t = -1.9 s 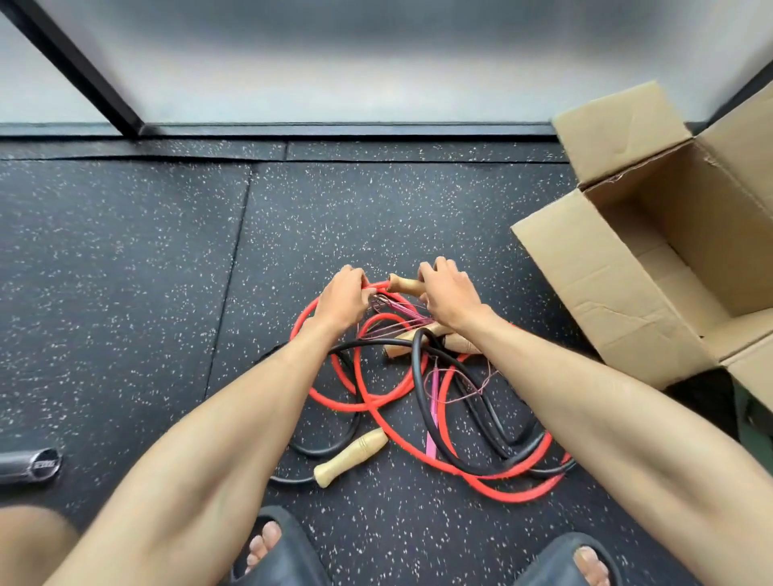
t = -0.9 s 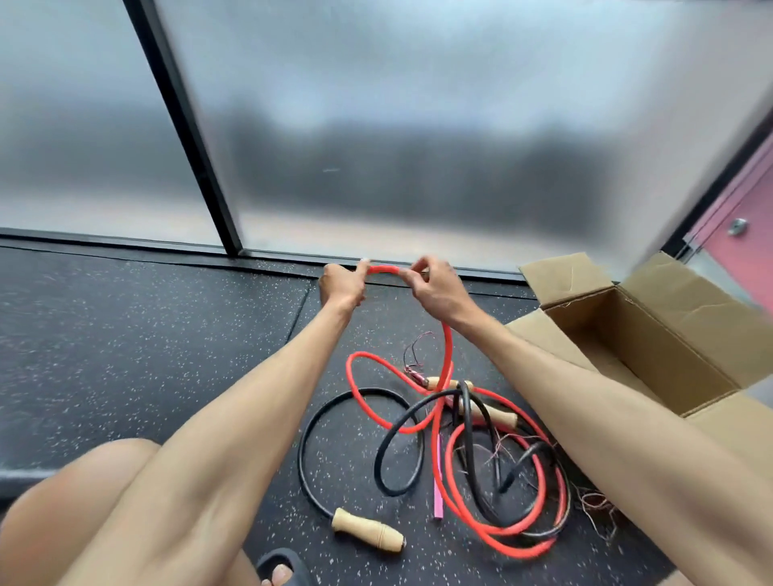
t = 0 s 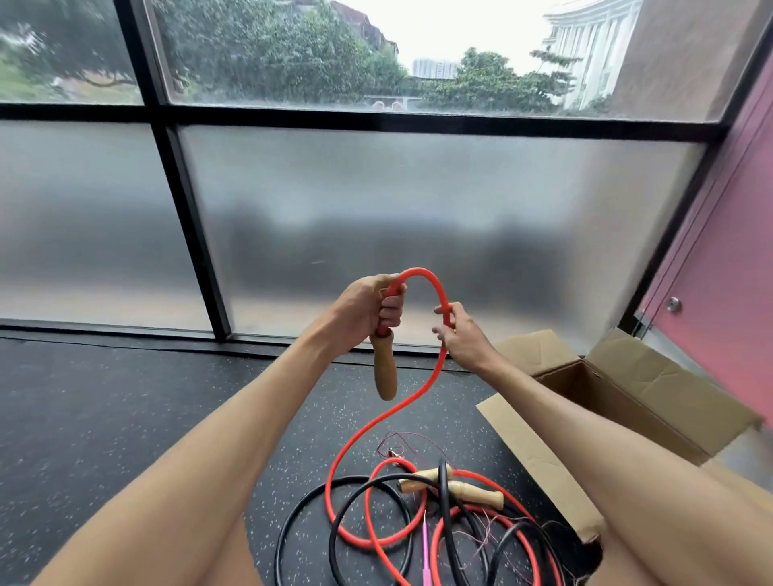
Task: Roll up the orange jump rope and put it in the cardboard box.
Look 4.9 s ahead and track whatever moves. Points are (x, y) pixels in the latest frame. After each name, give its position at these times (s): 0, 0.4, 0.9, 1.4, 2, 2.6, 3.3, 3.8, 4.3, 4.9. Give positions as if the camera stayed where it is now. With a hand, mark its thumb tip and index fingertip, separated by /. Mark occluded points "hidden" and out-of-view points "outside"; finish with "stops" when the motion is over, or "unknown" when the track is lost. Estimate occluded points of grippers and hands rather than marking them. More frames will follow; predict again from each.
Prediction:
orange jump rope with wooden handles: (432, 379) (407, 395) (394, 362) (380, 338) (392, 310) (402, 310) (365, 315) (363, 349) (367, 346) (362, 334)
left hand: (399, 278)/(403, 291) (403, 270)/(401, 274) (368, 272)/(362, 269) (374, 312)/(372, 309) (378, 294)/(383, 311) (376, 257)/(388, 280) (331, 242)/(350, 257) (349, 263)/(336, 260) (365, 297)/(354, 304) (343, 272)/(342, 293)
right hand: (438, 324)/(436, 315) (412, 360)/(417, 362) (382, 366)/(390, 357) (390, 342)/(394, 333) (417, 295)/(411, 309) (420, 302)/(424, 315) (383, 371)/(387, 379) (382, 399)/(396, 400) (394, 339)/(409, 349) (403, 330)/(427, 320)

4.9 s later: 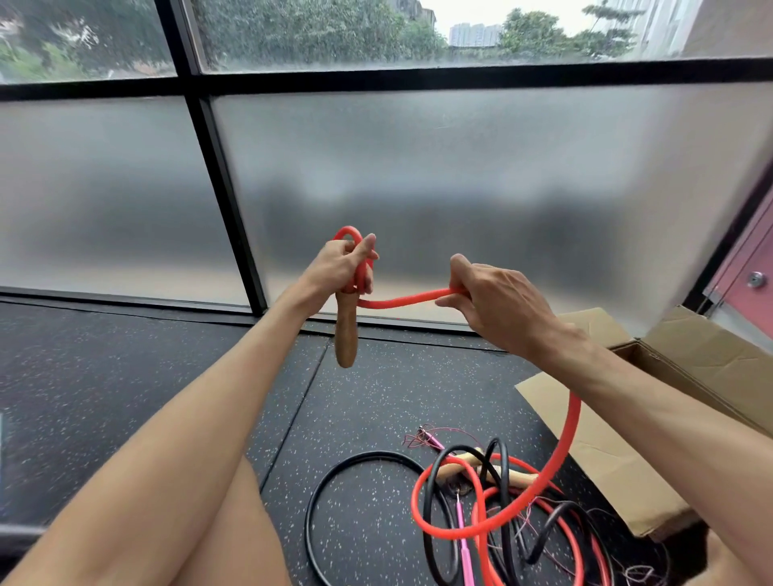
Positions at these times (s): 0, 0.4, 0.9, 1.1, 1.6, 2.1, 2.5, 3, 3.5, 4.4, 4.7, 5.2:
orange jump rope with wooden handles: (393, 302) (385, 302) (410, 263) (429, 264) (417, 265) (384, 320) (394, 331) (401, 300) (434, 292) (419, 263) (386, 250) (360, 257)
left hand: (373, 236)/(372, 260) (362, 226)/(357, 258) (388, 229)/(390, 252) (395, 228)/(402, 253) (385, 215)/(402, 233) (380, 241)/(367, 235) (377, 302)/(367, 295) (398, 299)/(400, 309) (415, 262)/(428, 286) (387, 196)/(406, 230) (375, 199)/(370, 221) (374, 260)/(351, 252)
right hand: (437, 298)/(465, 288) (440, 298)/(460, 293) (464, 322)/(466, 317) (477, 306)/(480, 301) (436, 330)/(432, 348) (418, 368)/(429, 374) (465, 331)/(472, 320) (488, 266)/(491, 276) (498, 247)/(482, 274) (449, 297)/(429, 345) (421, 342)/(425, 377) (442, 356)/(459, 352)

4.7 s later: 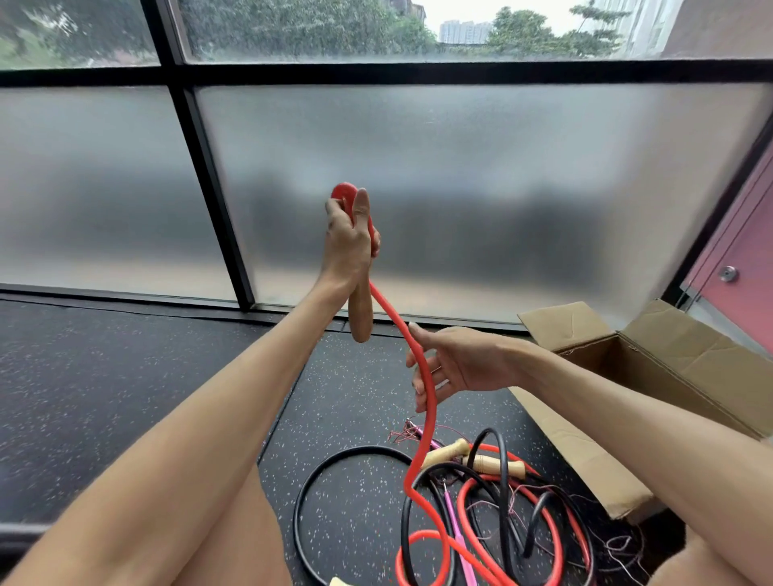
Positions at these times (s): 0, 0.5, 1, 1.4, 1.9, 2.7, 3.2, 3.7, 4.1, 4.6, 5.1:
orange jump rope with wooden handles: (372, 242) (347, 249) (364, 332) (389, 308) (409, 280) (416, 224) (363, 203) (331, 204) (318, 198) (315, 197) (319, 213)
black jump rope with wooden handles: (441, 507) (441, 507) (441, 507) (441, 507) (441, 507) (441, 507) (466, 491) (452, 482) (452, 485) (440, 487) (449, 490)
left hand: (361, 191)/(356, 212) (361, 252)/(339, 245) (382, 303)/(365, 317) (404, 282)/(394, 315) (410, 241)/(419, 296) (382, 178)/(405, 212) (320, 167)/(349, 194) (289, 158)/(324, 182) (280, 152)/(294, 171) (338, 190)/(319, 193) (350, 207)/(325, 209)
right hand: (407, 332)/(410, 367) (427, 347)/(445, 343) (455, 298)/(466, 296) (470, 267)/(474, 275) (479, 242)/(466, 269) (469, 266)/(448, 299) (428, 298)/(425, 312) (398, 251)/(377, 266) (393, 352)/(401, 345) (386, 315)/(386, 332) (399, 283)/(404, 315)

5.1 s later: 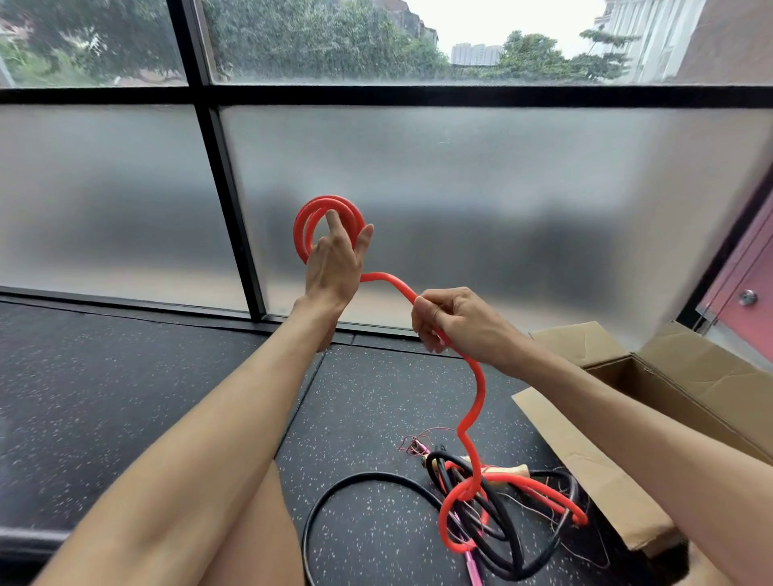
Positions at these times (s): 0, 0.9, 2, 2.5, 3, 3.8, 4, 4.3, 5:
orange jump rope with wooden handles: (338, 230) (377, 326) (395, 298) (462, 298) (410, 253) (398, 292) (414, 302) (422, 271) (354, 256)
black jump rope with wooden handles: (471, 514) (466, 517) (478, 505) (464, 456) (445, 464) (420, 457) (420, 460) (424, 459) (443, 457)
thin pink jump rope: (463, 532) (465, 535) (473, 538) (454, 487) (452, 499) (443, 492) (448, 495) (455, 496) (448, 491)
left hand: (368, 224)/(343, 225) (401, 309)/(386, 327) (424, 279)/(402, 297) (473, 270)/(474, 308) (400, 210)/(410, 237) (416, 280)/(405, 300) (435, 282)/(428, 311) (440, 242)/(440, 268) (363, 242)/(361, 252)
right hand: (415, 300)/(420, 332) (469, 282)/(468, 308) (488, 310)/(485, 318) (502, 193)/(492, 216) (456, 353)/(445, 343) (477, 199)/(458, 229) (497, 200)/(481, 229) (481, 291)/(461, 301) (467, 254)/(473, 277)

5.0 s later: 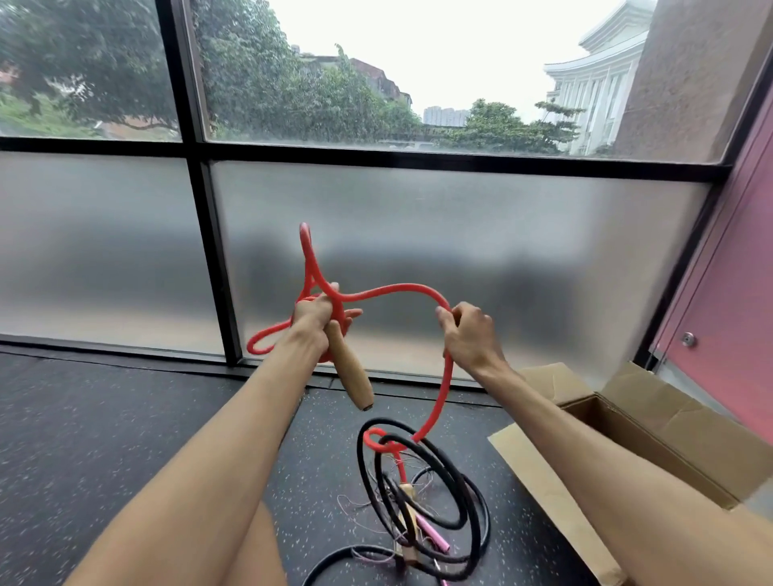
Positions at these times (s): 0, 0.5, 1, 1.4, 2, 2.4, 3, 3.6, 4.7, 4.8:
orange jump rope with wooden handles: (338, 302) (426, 351) (407, 314) (369, 287) (420, 342) (424, 332) (385, 321) (369, 349) (382, 348) (382, 351)
black jump rope with wooden handles: (423, 495) (406, 513) (409, 520) (404, 532) (405, 493) (404, 507) (384, 510) (381, 521) (396, 548) (396, 548)
thin pink jump rope: (429, 532) (424, 526) (434, 535) (428, 535) (420, 541) (424, 513) (409, 523) (417, 512) stops
left hand: (347, 290)/(345, 299) (443, 326)/(431, 354) (404, 273)/(409, 305) (354, 256)/(371, 276) (425, 317)/(421, 348) (439, 316)/(435, 340) (389, 278)/(397, 301) (360, 297)/(364, 316) (366, 281)/(377, 303) (375, 287)/(381, 307)
right hand: (441, 301)/(447, 322) (481, 261)/(472, 278) (466, 333)/(454, 344) (408, 379)/(404, 385) (463, 285)/(449, 297) (465, 322)/(448, 329) (393, 388)/(401, 389) (419, 378)/(425, 383) (451, 433)/(440, 419) (442, 389)/(430, 393)

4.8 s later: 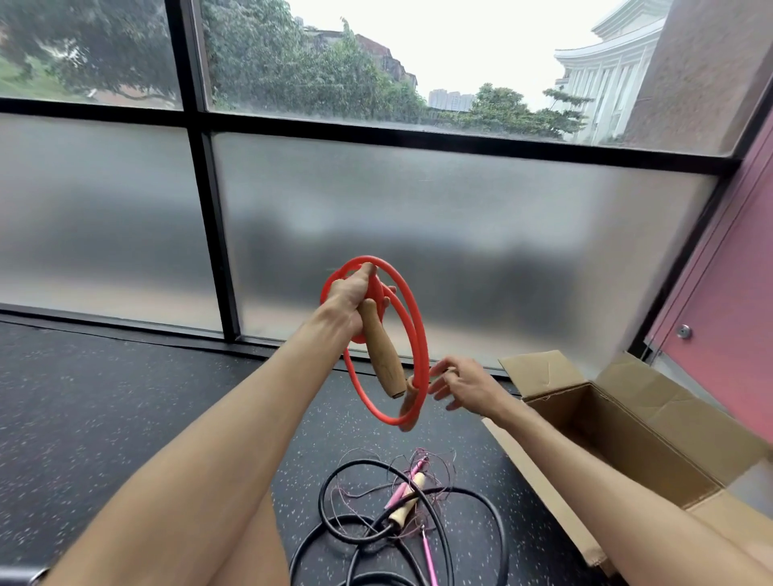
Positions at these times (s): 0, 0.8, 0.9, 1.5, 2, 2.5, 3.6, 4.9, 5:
orange jump rope with wooden handles: (384, 329) (411, 375) (419, 365) (405, 336) (384, 328) (346, 310) (406, 314) (415, 312) (414, 309)
left hand: (379, 264)/(385, 285) (409, 376)/(395, 363) (418, 371)/(404, 357) (419, 342)/(406, 344) (387, 299)/(386, 318) (333, 274)/(336, 291) (403, 266)/(408, 305) (418, 283)/(410, 298) (413, 278)/(405, 294)
right hand: (442, 369)/(430, 373) (450, 360)/(458, 378) (440, 350)/(445, 375) (467, 304)/(463, 324) (446, 316)/(431, 301) (476, 335)/(467, 340) (437, 308)/(436, 313) (445, 259)/(420, 309) (444, 263)/(431, 312)

